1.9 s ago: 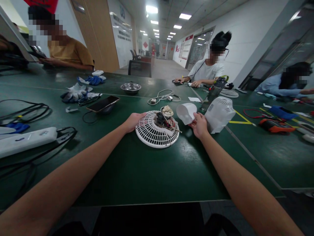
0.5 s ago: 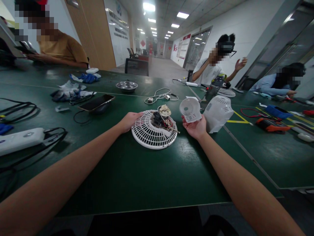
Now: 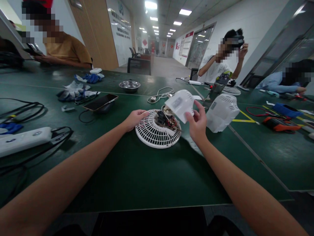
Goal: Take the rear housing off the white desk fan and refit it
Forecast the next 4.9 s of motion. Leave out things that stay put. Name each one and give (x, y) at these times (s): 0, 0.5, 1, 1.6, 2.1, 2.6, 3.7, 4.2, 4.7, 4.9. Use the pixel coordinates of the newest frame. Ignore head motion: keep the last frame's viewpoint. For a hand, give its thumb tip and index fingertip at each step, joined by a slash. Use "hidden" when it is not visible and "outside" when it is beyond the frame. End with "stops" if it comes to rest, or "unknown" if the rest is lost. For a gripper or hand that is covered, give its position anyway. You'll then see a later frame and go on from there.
white fan grille with motor: (158, 128) (159, 130) (157, 135) (157, 136) (158, 136) (159, 135) (159, 135) (159, 131) (167, 115) (167, 116)
small white domed motor cover: (181, 106) (167, 113) (167, 119) (167, 119) (167, 119) (165, 121) (168, 121) (170, 117) (177, 123) (179, 123)
left hand: (149, 113)/(150, 113) (156, 123)/(157, 111) (159, 128)/(159, 118) (159, 130)/(161, 117) (157, 130)/(160, 116) (163, 142)/(159, 102) (164, 136)/(163, 108) (143, 108)/(146, 113) (148, 108)/(149, 110) (152, 113)/(152, 113)
right hand: (187, 113)/(193, 102) (171, 125)/(176, 107) (171, 131)/(173, 109) (169, 132)/(173, 109) (169, 134)/(173, 108) (172, 137)/(172, 110) (169, 137)/(175, 108) (173, 133)/(179, 107) (183, 117)/(174, 115) (182, 116)/(173, 119)

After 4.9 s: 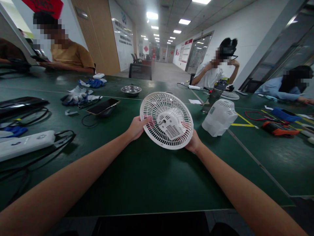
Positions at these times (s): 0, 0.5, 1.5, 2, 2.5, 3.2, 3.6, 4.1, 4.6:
white fan grille with motor: (167, 121) (164, 123) (158, 120) stops
small white domed motor cover: (179, 127) (190, 115) (196, 122) (196, 122) (196, 122) hidden hidden hidden hidden
large white vented fan housing: (219, 118) (219, 118) (216, 112) (215, 111) (232, 104) (215, 108) (216, 110) (219, 112) (220, 112)
left hand: (152, 118)/(153, 117) (153, 120)/(150, 120) (148, 120)/(146, 118) stops
right hand: (181, 121)/(173, 124) (185, 122)/(193, 110) (207, 121)/(222, 116) (205, 123)/(219, 119) (215, 114)/(234, 113) (207, 118)/(223, 112) (212, 114)/(229, 109) (220, 112)/(236, 105) (219, 110)/(236, 106)

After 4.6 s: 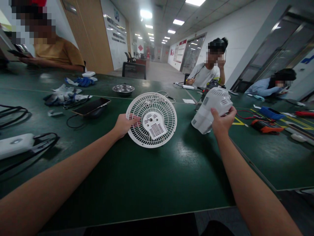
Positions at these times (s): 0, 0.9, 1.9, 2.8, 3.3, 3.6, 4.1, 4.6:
white fan grille with motor: (152, 120) (152, 120) (152, 121) (154, 121) (156, 120) (167, 123) (150, 133) (151, 134)
small white domed motor cover: hidden (184, 113) (180, 120) (179, 118) (178, 118) (178, 118) (177, 118) (185, 115)
left hand: (140, 119)/(139, 117) (140, 118)/(139, 117) (140, 118)/(139, 117) (141, 117)/(139, 117) (142, 115)/(141, 116) (131, 106)/(139, 119) (139, 116)/(141, 119) (139, 117)/(141, 119)
right hand: (211, 109)/(227, 104) (181, 121)/(192, 112) (204, 113)/(222, 108) (178, 118)/(176, 121) (169, 123)/(163, 119) (174, 121)/(183, 111) (172, 123)/(177, 112) (192, 114)/(186, 114)

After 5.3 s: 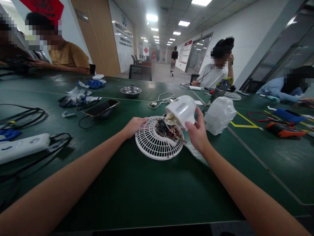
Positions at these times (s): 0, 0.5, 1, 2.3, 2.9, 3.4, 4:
white fan grille with motor: (159, 137) (160, 140) (158, 145) stops
small white domed motor cover: (182, 111) (172, 123) (168, 125) (170, 125) (167, 128) (165, 128) (171, 127)
left hand: (150, 118)/(149, 124) (157, 129)/(160, 120) (159, 139)/(162, 125) (158, 132)/(161, 118) (161, 147)/(163, 112) (156, 151)/(162, 115) (164, 141)/(164, 113)
right hand: (186, 123)/(192, 109) (174, 136)/(180, 111) (171, 139)/(174, 114) (169, 139)/(176, 113) (171, 147)/(174, 117) (170, 148)/(171, 120) (172, 140)/(178, 113)

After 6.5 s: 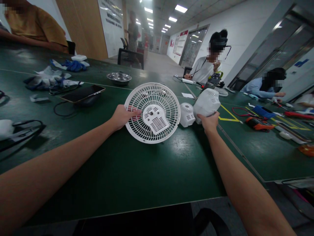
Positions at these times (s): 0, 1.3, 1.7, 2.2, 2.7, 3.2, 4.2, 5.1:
small white domed motor cover: (187, 115) hidden hidden hidden hidden (177, 111) (173, 112) (173, 112)
large white vented fan housing: (207, 105) (210, 104) (211, 105) (211, 105) (218, 97) (210, 109) (206, 108) (205, 107)
left hand: (141, 112)/(139, 111) (142, 112)/(140, 112) (142, 113)/(140, 112) (141, 113)/(139, 111) (142, 112)/(140, 112) (141, 113)/(139, 112) (141, 112)/(139, 111) (139, 106)/(137, 107)
right hand: (198, 115)/(212, 110) (207, 110)/(220, 106) (211, 106)/(223, 104) (212, 105)/(225, 102) (211, 104)/(234, 97) (174, 118)/(183, 113) (201, 110)/(215, 97) (168, 116)/(161, 118)

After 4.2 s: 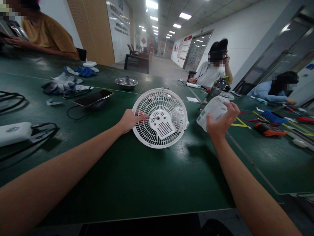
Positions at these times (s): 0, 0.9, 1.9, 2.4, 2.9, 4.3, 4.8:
white fan grille with motor: (160, 118) (162, 114) (153, 130) (153, 130) (154, 131) (153, 136) (153, 135)
small white domed motor cover: (184, 121) (184, 121) (184, 121) (183, 115) (186, 113) (161, 119) (161, 119)
left hand: (148, 117)/(146, 116) (147, 110)/(145, 112) (143, 114)/(146, 114) (144, 113)/(145, 114) (144, 113)/(145, 114) (156, 130)/(157, 117) (155, 130)/(156, 117)
right hand: (208, 115)/(223, 103) (176, 121)/(168, 123) (172, 128)/(174, 122) (185, 118)/(192, 113) (198, 112)/(186, 115) (165, 132)/(172, 107) (165, 132)/(172, 107)

